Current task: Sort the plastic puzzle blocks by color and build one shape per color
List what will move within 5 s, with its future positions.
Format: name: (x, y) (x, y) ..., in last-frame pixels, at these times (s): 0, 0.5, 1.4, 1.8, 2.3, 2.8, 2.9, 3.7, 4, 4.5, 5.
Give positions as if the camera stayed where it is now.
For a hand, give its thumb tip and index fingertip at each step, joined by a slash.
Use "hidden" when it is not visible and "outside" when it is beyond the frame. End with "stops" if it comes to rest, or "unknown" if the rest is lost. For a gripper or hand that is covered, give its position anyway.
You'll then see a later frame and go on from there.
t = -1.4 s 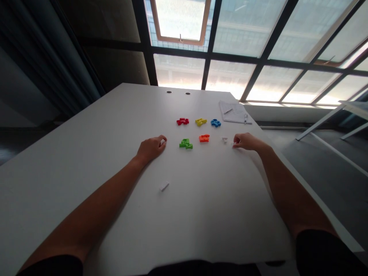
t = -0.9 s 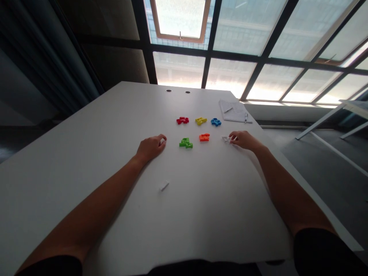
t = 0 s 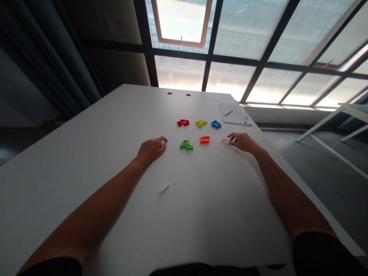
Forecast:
white puzzle block: (164, 189) (164, 189) (206, 159) (222, 148) (225, 144) (224, 143) (224, 143) hidden hidden (226, 143) (226, 143)
right hand: (230, 143)/(227, 139) (193, 169)/(188, 169) (203, 160)/(202, 161) (219, 148)/(217, 149) (224, 144)/(221, 140) (222, 144)/(221, 136) (223, 144)/(222, 137) (221, 140)/(221, 133) (221, 141)/(220, 135) (233, 144)/(226, 136) (231, 147)/(224, 136)

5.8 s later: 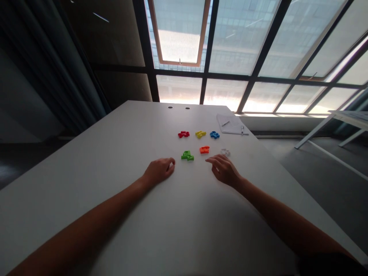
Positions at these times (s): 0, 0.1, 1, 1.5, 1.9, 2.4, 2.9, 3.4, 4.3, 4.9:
bunch of red puzzle blocks: (183, 134) (183, 134) (183, 134) (183, 134) (183, 134) (183, 134) (183, 134) (183, 134) (185, 133) (190, 140)
bunch of yellow puzzle blocks: (201, 134) (201, 134) (201, 134) (201, 134) (201, 134) (201, 134) (201, 134) (201, 134) (201, 134) (195, 143)
bunch of blue puzzle blocks: (214, 135) (214, 135) (214, 135) (214, 135) (214, 135) (214, 135) (214, 135) (214, 135) (213, 135) (199, 141)
left hand: (172, 167)/(174, 167) (175, 181)/(180, 180) (184, 210)/(190, 179) (184, 209)/(189, 178) (184, 209)/(190, 178) (184, 204)/(189, 180) (180, 186)/(182, 187) (180, 186)/(183, 187) (185, 143)/(185, 137) (193, 130)/(194, 133)
right hand: (213, 167)/(204, 164) (209, 182)/(198, 173) (202, 210)/(196, 180) (201, 209)/(196, 180) (201, 209)/(196, 180) (202, 203)/(196, 181) (221, 171)/(212, 168) (219, 154)/(224, 144) (211, 137)/(213, 131) (197, 134)/(194, 133)

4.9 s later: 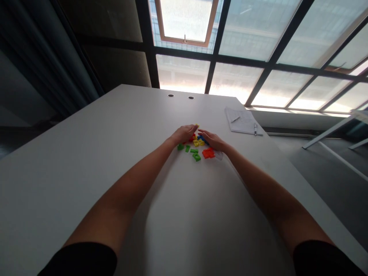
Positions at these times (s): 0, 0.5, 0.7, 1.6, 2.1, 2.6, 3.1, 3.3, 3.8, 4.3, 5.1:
bunch of red puzzle blocks: (192, 139) (188, 142) (187, 142) (183, 142) (175, 140) (149, 146) (121, 148) stops
bunch of yellow puzzle blocks: (198, 143) (197, 145) (198, 146) (189, 149) (171, 150) (153, 150) (137, 152) (130, 153) stops
bunch of blue puzzle blocks: (203, 140) (205, 141) (206, 142) (194, 144) (182, 143) (169, 143) (155, 142) (137, 146) stops
bunch of orange puzzle blocks: (208, 153) (207, 153) (206, 154) hidden hidden hidden (144, 161) (144, 160) (143, 157) stops
bunch of green puzzle blocks: (188, 149) (188, 149) (188, 149) (181, 148) (173, 147) (147, 156) (116, 162) (123, 161) stops
left hand: (197, 126)/(197, 128) (204, 129)/(203, 127) (203, 133)/(203, 132) (226, 162)/(218, 143) (210, 152)/(205, 140) (186, 148)/(181, 138) (161, 148)/(157, 136) (172, 152)/(171, 139) (184, 161)/(191, 160) (159, 153)/(165, 152) (190, 182)/(191, 161)
right hand: (201, 132)/(197, 130) (209, 149)/(212, 138) (205, 151)/(207, 139) (229, 136)/(223, 136) unknown

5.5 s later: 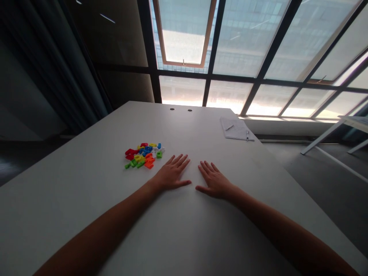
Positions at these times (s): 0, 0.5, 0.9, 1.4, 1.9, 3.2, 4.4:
green puzzle block: (159, 155) (159, 155) (159, 155) (159, 155) (159, 155) (167, 160) (208, 207)
bunch of red puzzle blocks: (131, 154) (131, 154) (131, 154) (131, 154) (131, 154) (138, 153) (183, 180)
bunch of yellow puzzle blocks: (139, 157) (139, 157) (139, 157) (139, 157) (139, 157) (160, 148) (186, 192)
bunch of blue puzzle blocks: (145, 151) (145, 151) (145, 151) (145, 151) (145, 151) (164, 150) (198, 188)
bunch of orange puzzle blocks: (149, 162) (149, 162) (149, 162) (149, 162) (149, 162) (156, 167) (187, 209)
right hand: (195, 189)/(197, 166) (195, 189)/(197, 167) (196, 188)/(197, 167) (196, 184)/(196, 166) (195, 184)/(199, 165) (199, 175)/(198, 166) (204, 167)/(196, 159)

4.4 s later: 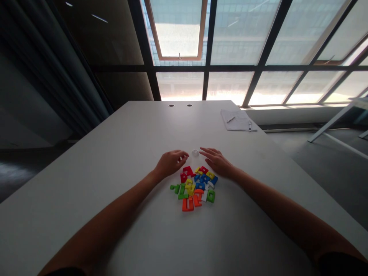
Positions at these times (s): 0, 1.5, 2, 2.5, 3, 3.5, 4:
white puzzle block: (210, 185) (209, 188) (229, 143) (234, 149) (236, 152) (234, 152) (231, 153)
right hand: (207, 160)/(198, 153) (213, 191)/(207, 188) (229, 144)/(230, 146) (237, 147)/(236, 148) (236, 150)/(239, 155) (236, 149)/(239, 155) (234, 154)/(233, 154)

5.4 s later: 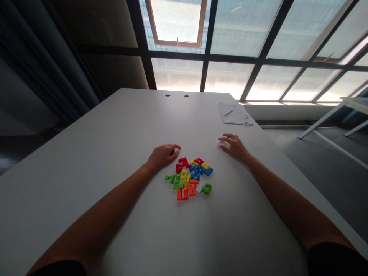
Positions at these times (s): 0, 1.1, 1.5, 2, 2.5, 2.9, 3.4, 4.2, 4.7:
white puzzle block: (200, 188) (200, 188) (200, 188) (200, 188) (199, 193) (200, 180) (224, 147) (222, 145) (222, 145)
right hand: (222, 146)/(219, 140) (222, 144)/(219, 138) (219, 150)/(216, 149) (200, 192)/(201, 189) (204, 192)/(199, 195) (204, 179)/(202, 177) (226, 149)/(227, 150) (207, 170)/(210, 169) (213, 162)/(212, 161)

